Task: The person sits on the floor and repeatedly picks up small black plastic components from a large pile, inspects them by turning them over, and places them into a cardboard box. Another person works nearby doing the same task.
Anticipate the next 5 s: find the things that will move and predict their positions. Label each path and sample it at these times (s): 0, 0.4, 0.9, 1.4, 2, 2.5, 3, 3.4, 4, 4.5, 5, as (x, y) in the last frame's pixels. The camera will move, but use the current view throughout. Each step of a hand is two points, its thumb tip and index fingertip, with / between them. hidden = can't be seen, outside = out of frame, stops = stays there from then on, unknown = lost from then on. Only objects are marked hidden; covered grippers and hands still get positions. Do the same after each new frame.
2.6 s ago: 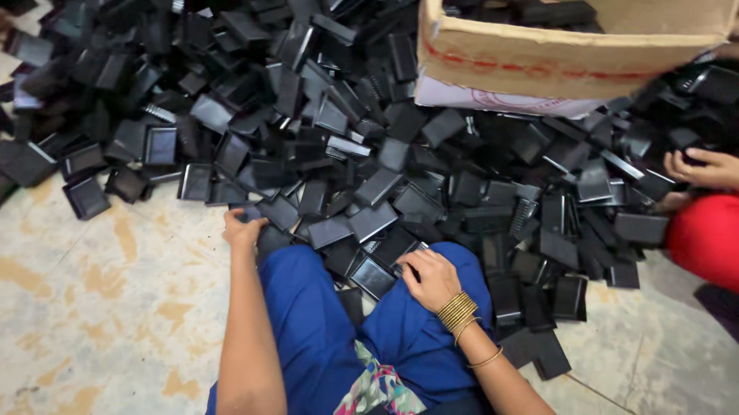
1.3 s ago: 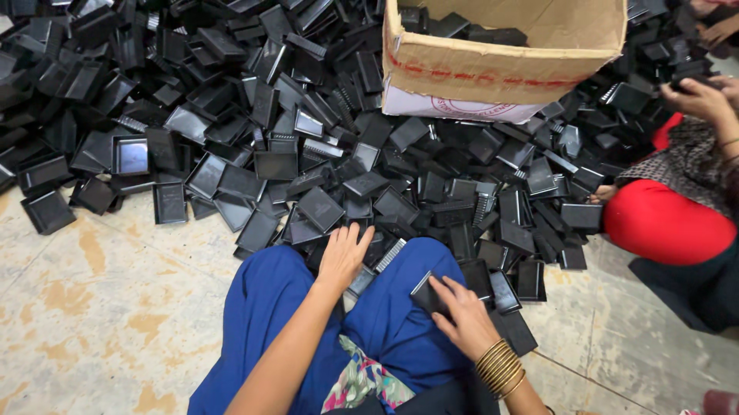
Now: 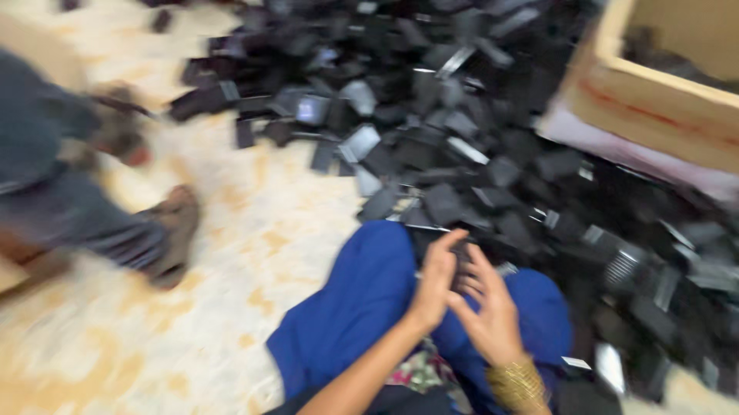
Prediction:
black plastic case half: (464, 263) (459, 285) (446, 287) hidden hidden hidden hidden hidden hidden hidden hidden
black plastic case half: hidden hidden hidden (481, 183) (425, 202) (420, 228) (440, 245) (439, 245) (424, 267) (512, 182) hidden
black plastic case half: hidden (440, 206) (440, 206) (440, 206) (391, 229) (405, 230) (429, 245) (431, 246) (419, 269) (509, 186) hidden
left hand: (445, 254)/(458, 235) (432, 248)/(444, 260) (411, 235)/(428, 261) (400, 223)/(416, 232) (384, 200)/(410, 197) (402, 206)/(422, 200) (424, 226)/(441, 218) (427, 229)/(443, 219) (401, 223)/(413, 252) (388, 218)/(411, 218) (436, 234)/(430, 205)
right hand: (447, 298)/(474, 250) (455, 307)/(468, 279) (454, 300)/(466, 289) (497, 207)/(487, 181) (421, 220)/(434, 208) (413, 247)/(434, 228) (430, 263)/(458, 226) (426, 265)/(455, 225) (426, 289)/(436, 268) (498, 220)/(506, 210) (483, 220)/(501, 200)

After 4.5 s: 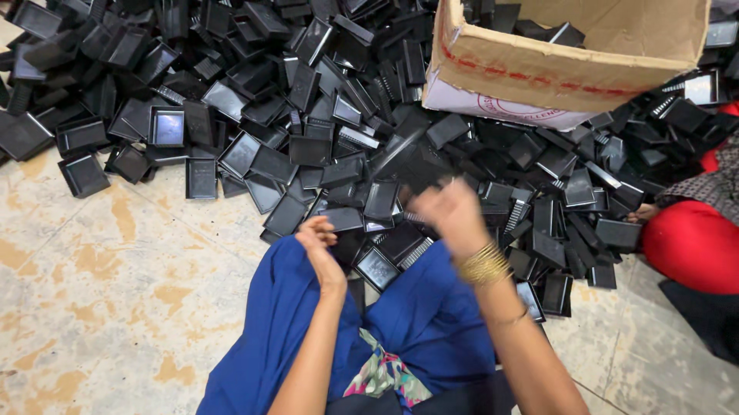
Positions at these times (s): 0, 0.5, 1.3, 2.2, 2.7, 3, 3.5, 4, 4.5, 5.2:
black plastic case half: (381, 201) (386, 199) (443, 253) (398, 265) (394, 285) (375, 284) hidden hidden hidden hidden
black plastic case half: (343, 219) (346, 213) (377, 259) (393, 267) (394, 289) (374, 287) hidden hidden hidden hidden
black plastic case half: hidden hidden hidden hidden hidden (292, 220) (287, 211) (311, 206) (444, 321) (424, 273)
left hand: (302, 231)/(327, 223) (357, 229)/(343, 203) (346, 242)/(361, 218) (372, 251)/(386, 226) (353, 250)/(365, 265) (335, 242)/(353, 264) (295, 214)/(266, 201) (298, 197)/(290, 182) (428, 298)/(443, 279) (395, 279)/(398, 253)
right hand: (410, 206)/(415, 194) (397, 203)/(408, 179) (436, 284)/(449, 239) (388, 296)/(405, 242) (392, 306)/(395, 275) (381, 306)/(386, 285) (443, 189)/(437, 168) (425, 282)/(418, 273) (451, 278)/(420, 288) (427, 295)/(442, 281)

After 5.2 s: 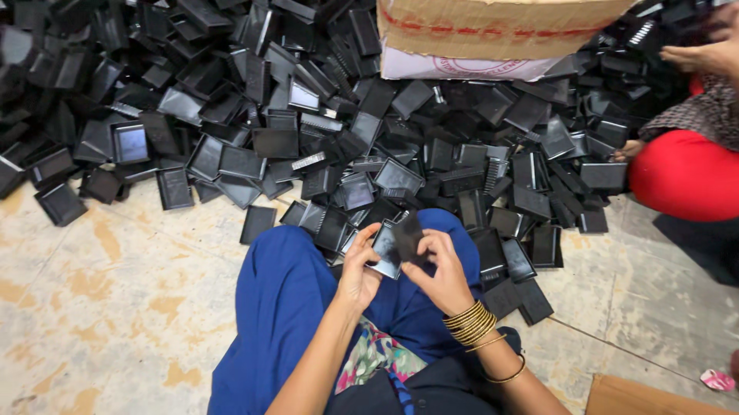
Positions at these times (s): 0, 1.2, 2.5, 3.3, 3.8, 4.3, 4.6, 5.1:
black plastic case half: (398, 244) (371, 246) (445, 27) hidden hidden hidden hidden hidden
black plastic case half: (259, 225) (259, 225) (259, 206) (413, 254) (419, 249) (412, 236) (391, 245) (415, 226)
black plastic case half: hidden hidden hidden hidden (342, 237) (338, 248) (353, 244) (369, 245)
left hand: (376, 255)/(377, 229) (357, 231)/(369, 211) (278, 206)/(254, 204) (373, 240)/(369, 239) (333, 230)/(327, 224) (346, 240)/(340, 232) (361, 255)/(360, 235) (343, 241)/(358, 224)
right hand: (408, 265)/(422, 249) (377, 268)/(387, 229) (440, 140)/(439, 103) (409, 282)/(414, 263) (409, 277)/(422, 242) (399, 259)/(416, 221) (388, 266)/(402, 228) (404, 255)/(423, 215)

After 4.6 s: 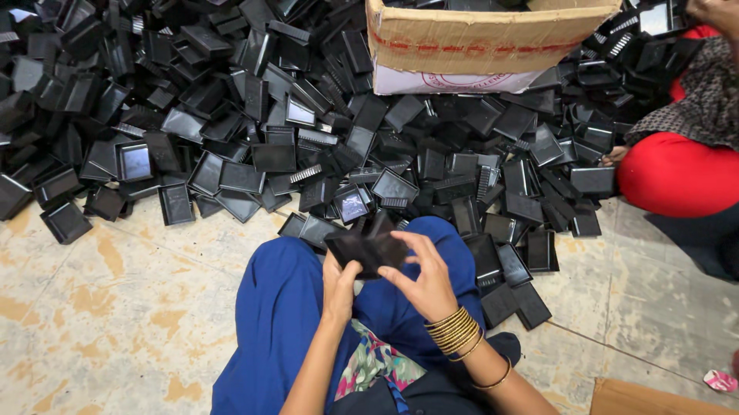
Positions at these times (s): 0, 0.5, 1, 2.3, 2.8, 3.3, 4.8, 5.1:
black plastic case half: (385, 250) (407, 230) (372, 252) (350, 239) hidden hidden hidden hidden
black plastic case half: (350, 252) (364, 251) (365, 255) (346, 242) hidden hidden hidden hidden
black plastic case half: (542, 250) (542, 250) (542, 250) (542, 250) (542, 250) (535, 247) (324, 222) (325, 221)
black plastic case half: hidden hidden hidden hidden hidden hidden (303, 99) (287, 91)
left hand: (358, 263)/(357, 244) (338, 248)/(353, 232) (350, 247)/(355, 220) (293, 232)/(315, 224) (287, 239)/(299, 239) (355, 257)/(364, 258) (302, 224)/(321, 208) (305, 220)/(324, 207)
right hand: (384, 272)/(396, 235) (399, 260)/(416, 221) (369, 278)/(381, 231) (372, 251)/(383, 238) (387, 242)/(385, 224) (538, 263)/(543, 259) (294, 115)/(312, 79) (300, 133)/(304, 88)

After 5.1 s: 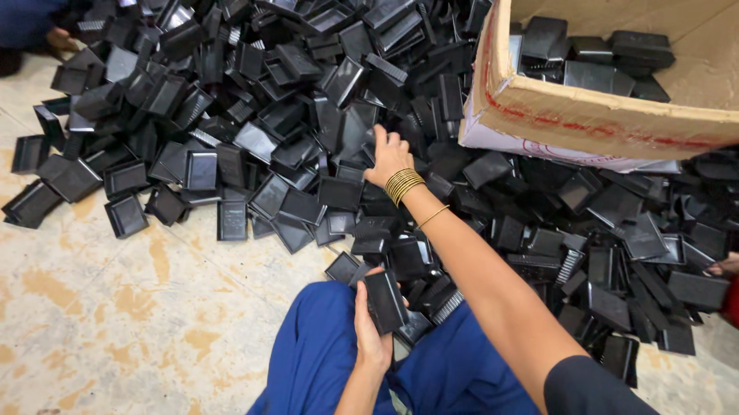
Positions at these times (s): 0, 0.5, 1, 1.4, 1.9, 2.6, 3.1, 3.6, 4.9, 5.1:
black plastic case half: (386, 301) (388, 318) (398, 334) (396, 340) (379, 379) hidden hidden hidden hidden hidden
black plastic case half: (363, 129) (415, 214) (404, 309) (400, 314) (378, 348) hidden hidden hidden hidden hidden
black plastic case half: hidden hidden (423, 266) (423, 266) (423, 266) (415, 246) (470, 265) (432, 325) (409, 333) (409, 331)
black plastic case half: hidden hidden hidden hidden hidden hidden (375, 294) (406, 320) (404, 340) (404, 338)
left hand: (359, 284)/(381, 271) (359, 287)/(382, 272) (373, 297)/(390, 276) (366, 300)/(385, 280) (331, 306)/(362, 330) (340, 292)/(354, 285) (400, 336)/(389, 304) (383, 305)/(402, 297) (373, 293)/(403, 301) (372, 294)/(402, 302)
right hand: (367, 174)/(381, 128) (420, 237)/(422, 209) (395, 335)/(414, 283) (395, 343)/(407, 292) (388, 384)/(392, 358) (421, 261)/(423, 235) (471, 282)/(472, 257) (437, 355)/(445, 318) (412, 376)/(421, 329) (410, 378)/(418, 332)

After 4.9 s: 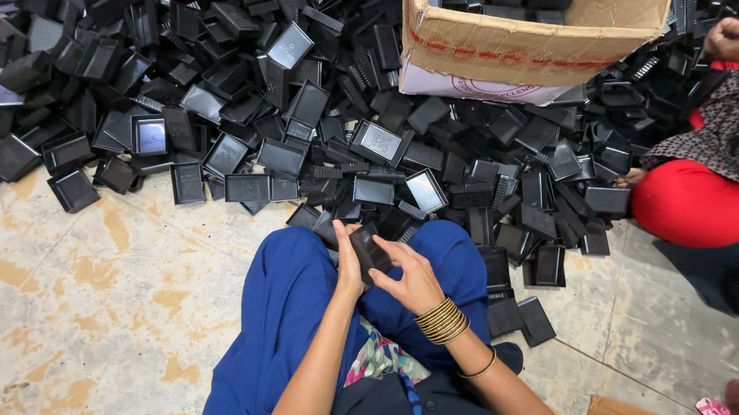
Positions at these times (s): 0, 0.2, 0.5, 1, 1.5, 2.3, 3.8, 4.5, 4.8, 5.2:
black plastic case half: (371, 252) (371, 252) (371, 251) (361, 267) (488, 29) hidden hidden hidden hidden hidden
black plastic case half: (365, 255) (365, 254) (367, 253) (359, 269) (486, 32) hidden hidden hidden hidden hidden
black plastic case half: hidden hidden hidden hidden hidden (331, 200) (307, 247) (356, 251) stops
black plastic case half: hidden hidden hidden hidden hidden hidden (341, 235) (426, 248) (373, 236) (369, 249)
left hand: (335, 224)/(363, 230) (334, 225)/(363, 231) (330, 224)/(361, 226) (315, 228)/(342, 255) (304, 211)/(279, 203) (324, 209)/(323, 188) (286, 235)/(313, 221) (332, 236)/(352, 218) (341, 235)/(356, 217) (344, 236)/(360, 218)
right hand: (372, 273)/(376, 234) (371, 276)/(374, 238) (375, 267)/(383, 234) (366, 288)/(367, 266) (368, 244)/(361, 234) (359, 272)/(361, 261) (354, 279)/(358, 258) (419, 272)/(435, 251) (379, 265)/(391, 224) (368, 279)/(375, 233)

